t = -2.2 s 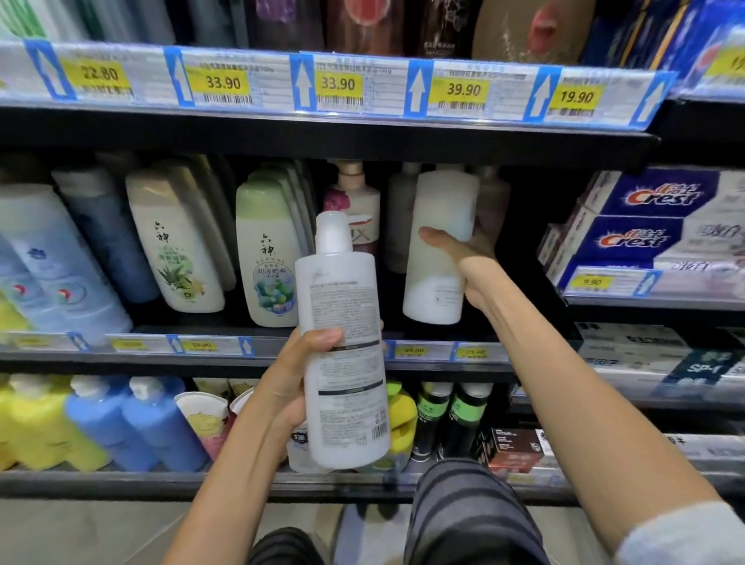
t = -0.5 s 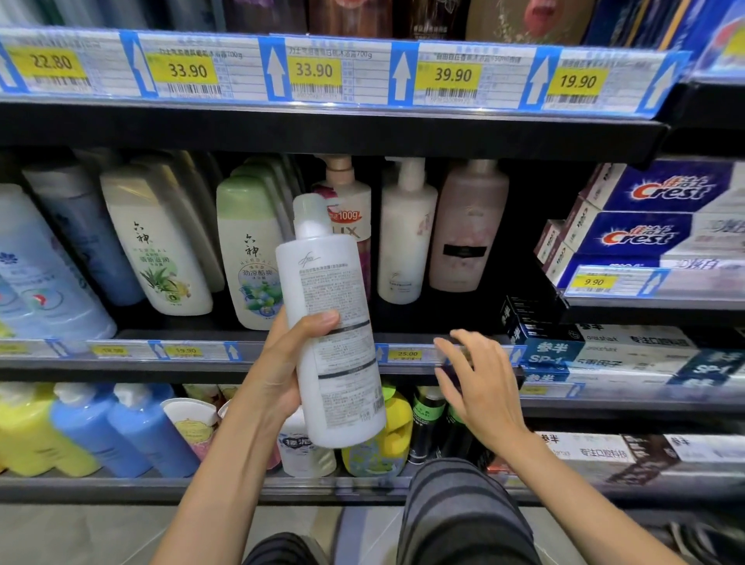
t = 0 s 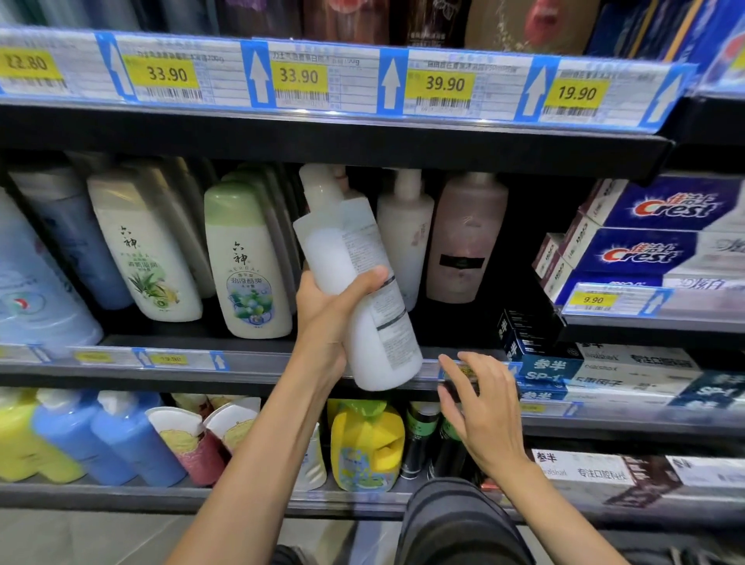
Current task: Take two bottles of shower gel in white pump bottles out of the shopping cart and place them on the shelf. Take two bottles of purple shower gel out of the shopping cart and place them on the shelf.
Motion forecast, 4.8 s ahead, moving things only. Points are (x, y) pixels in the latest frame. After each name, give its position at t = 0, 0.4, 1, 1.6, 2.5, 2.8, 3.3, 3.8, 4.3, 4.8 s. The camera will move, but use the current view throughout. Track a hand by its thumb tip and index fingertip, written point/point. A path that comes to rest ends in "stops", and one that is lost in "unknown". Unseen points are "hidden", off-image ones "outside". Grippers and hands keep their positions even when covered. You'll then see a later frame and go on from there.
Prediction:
white pump bottle of shower gel: (355, 283) (388, 259) (398, 274) (402, 275) (402, 275) (403, 275) (403, 273) (405, 288) stops
left hand: (384, 277)/(353, 258) (437, 260)/(380, 249) (411, 304)/(384, 320) (414, 316)/(368, 326) (410, 318)/(363, 330) (416, 316)/(372, 331) (418, 314)/(371, 328) (372, 298)/(352, 294) (403, 157)/(368, 171) unknown
right hand: (445, 380)/(448, 352) (447, 383)/(450, 353) (446, 383)/(449, 353) (445, 383)/(450, 353) (445, 384)/(450, 353) (445, 383)/(450, 354) (445, 382)/(450, 352) (462, 354)/(455, 321) unknown

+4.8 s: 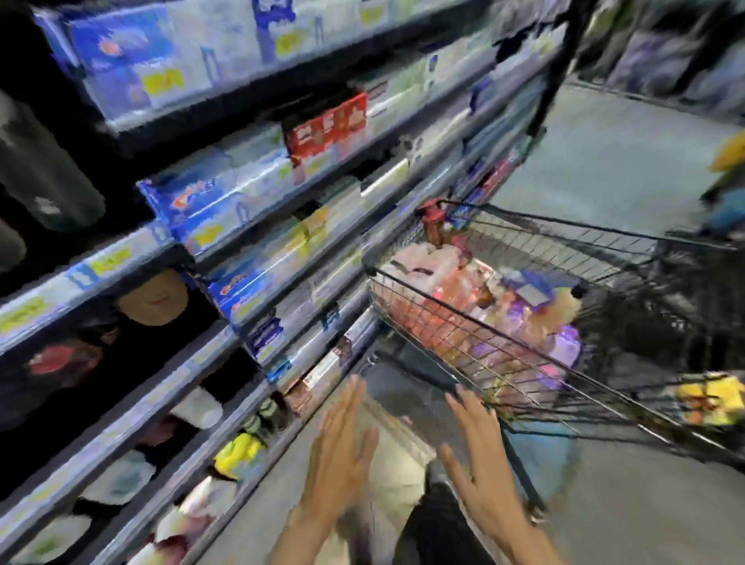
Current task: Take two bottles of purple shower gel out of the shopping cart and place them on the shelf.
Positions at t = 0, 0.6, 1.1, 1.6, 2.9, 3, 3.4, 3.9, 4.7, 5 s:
purple LUX shower gel bottle: (503, 326) (503, 326) (503, 326) (503, 326) (509, 326) (504, 313) (491, 291) (490, 286) (484, 251) (467, 238)
purple LUX shower gel bottle: (554, 363) (554, 363) (554, 363) (554, 363) (547, 364) (547, 364) (543, 362) (531, 354) (546, 275) (525, 250)
left hand: (374, 424)/(360, 383) (518, 303)/(507, 279) (522, 293)/(526, 273) (511, 339)/(495, 323) (520, 327)/(510, 321) (520, 309)/(506, 312) (506, 290)/(497, 295) (499, 282)/(497, 288) (499, 247)/(492, 252) (487, 236)/(470, 235)
right hand: (443, 438)/(446, 392) (572, 327)/(576, 298) (581, 308)/(592, 296) (574, 334)/(586, 330) (534, 366)/(561, 384) (534, 365)/(563, 384) (522, 356)/(556, 383) (517, 348)/(529, 360) (540, 272)/(536, 272) (516, 253)/(518, 250)

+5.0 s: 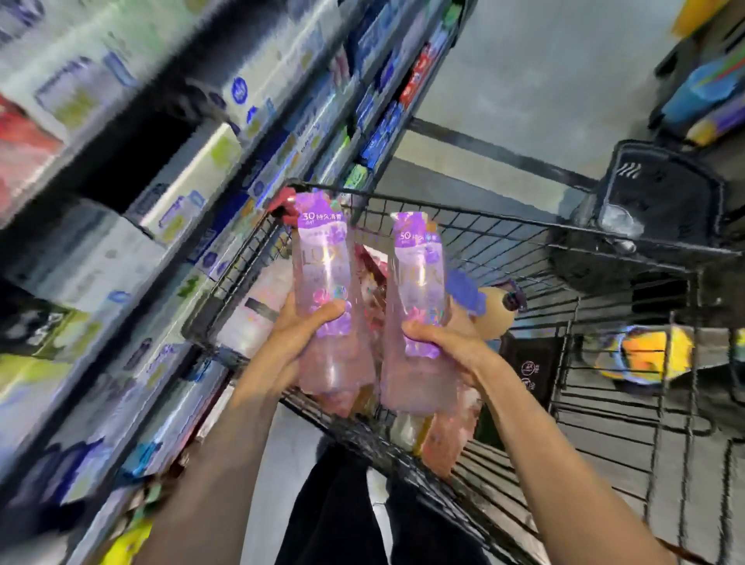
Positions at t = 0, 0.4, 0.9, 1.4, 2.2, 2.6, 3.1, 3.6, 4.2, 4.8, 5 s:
purple LUX shower gel bottle: (327, 295) (135, 486) outside outside outside outside outside outside outside outside outside
purple LUX shower gel bottle: (418, 315) (315, 363) outside outside outside outside outside outside outside outside outside
left hand: (347, 310)/(333, 285) (198, 449)/(162, 403) outside outside outside outside outside outside outside outside outside
right hand: (401, 330)/(412, 302) (303, 416)/(301, 352) outside outside outside outside outside outside outside outside outside

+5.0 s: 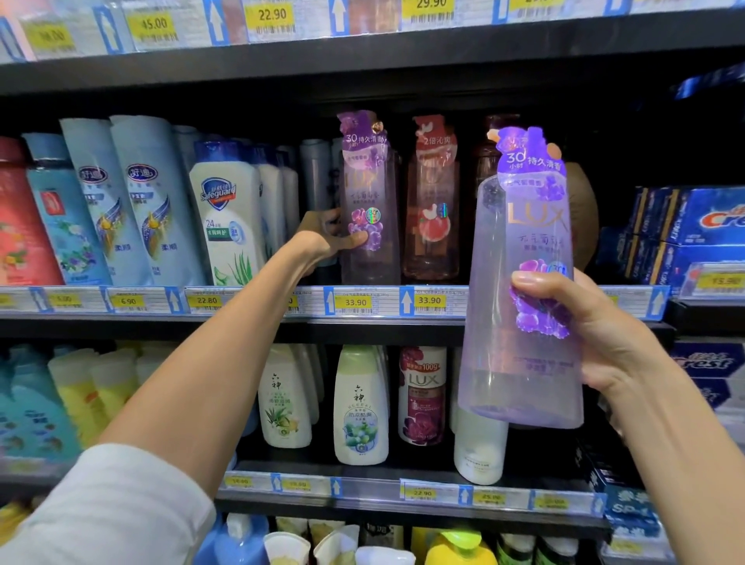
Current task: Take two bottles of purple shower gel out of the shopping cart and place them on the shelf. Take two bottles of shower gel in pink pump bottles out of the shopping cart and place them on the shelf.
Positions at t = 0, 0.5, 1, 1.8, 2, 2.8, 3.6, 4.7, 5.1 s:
purple LUX shower gel bottle: (369, 202) (326, 205) (326, 205) (326, 205) (326, 205) (326, 205) (326, 205) hidden hidden
purple LUX shower gel bottle: (524, 282) (515, 242) (448, 121) (372, 192) (375, 196) (363, 193) (363, 194) (365, 203) (365, 203)
left hand: (360, 240)/(349, 218) (353, 298)/(358, 272) (340, 334)/(359, 305) stops
right hand: (515, 286)/(503, 266) (492, 266)/(505, 230) (400, 172)/(459, 100) (347, 231)/(375, 205) (354, 223)/(385, 228) (345, 231)/(368, 229) (348, 237)/(377, 219) unknown

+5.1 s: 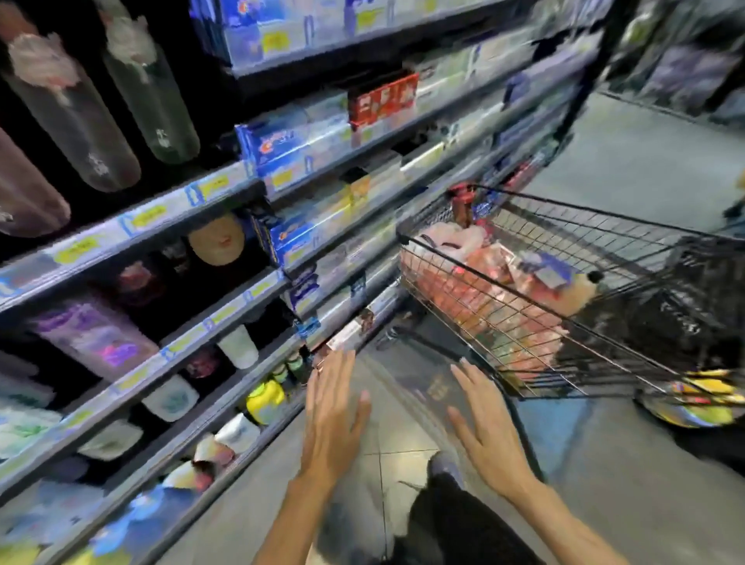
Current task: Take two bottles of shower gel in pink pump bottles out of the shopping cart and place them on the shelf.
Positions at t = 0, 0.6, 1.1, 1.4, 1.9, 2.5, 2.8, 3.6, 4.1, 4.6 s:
pink pump bottle with black band: (433, 240) (433, 240) (433, 240) (433, 240) (433, 240) (432, 240) (435, 245) (444, 242) (472, 203) (464, 211)
pink pump bottle with black band: (454, 247) (454, 247) (454, 247) (454, 247) (456, 245) (461, 247) (488, 229) (498, 235) (524, 203) (525, 198)
left hand: (362, 386)/(348, 347) (509, 324)/(504, 295) (531, 247)/(522, 232) (483, 242)/(478, 239) (439, 232)/(437, 227) (426, 239)/(419, 229) (441, 247)/(421, 235) (454, 240)/(442, 241) (483, 209)/(474, 204) (491, 224)/(457, 211)
right hand: (448, 404)/(451, 365) (548, 333)/(554, 309) (575, 263)/(574, 253) (533, 243)/(532, 247) (456, 237)/(456, 253) (453, 238)/(467, 249) (479, 219)/(488, 229) (490, 225)/(495, 238) (520, 207)/(518, 206) (531, 206)/(520, 196)

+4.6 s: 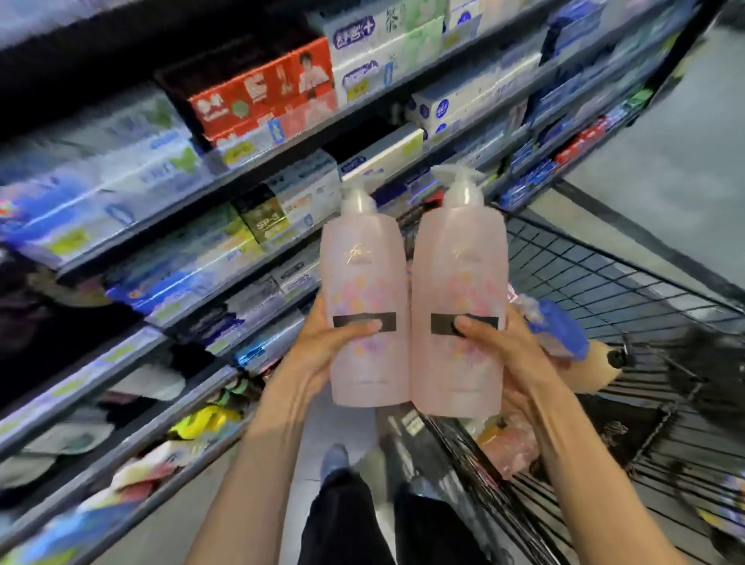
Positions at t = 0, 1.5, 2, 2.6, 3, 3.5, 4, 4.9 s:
pink pump bottle with black band: (365, 298) outside (49, 524) (121, 502) (125, 485) (130, 464) (141, 456) (140, 453)
pink pump bottle with black band: (460, 298) (108, 449) (179, 433) (205, 405) (172, 388) (179, 349) (174, 344) (173, 330)
left hand: (384, 345)/(361, 291) outside (53, 539)/(46, 505) (133, 510)/(116, 488) (137, 493)/(121, 472) (141, 474)/(125, 453) (153, 470)/(137, 440) (149, 467)/(136, 439)
right hand: (452, 330)/(453, 293) (95, 479)/(97, 448) (171, 460)/(170, 426) (202, 433)/(203, 397) (176, 406)/(165, 389) (179, 374)/(186, 348) (175, 361)/(184, 331) (183, 346)/(188, 322)

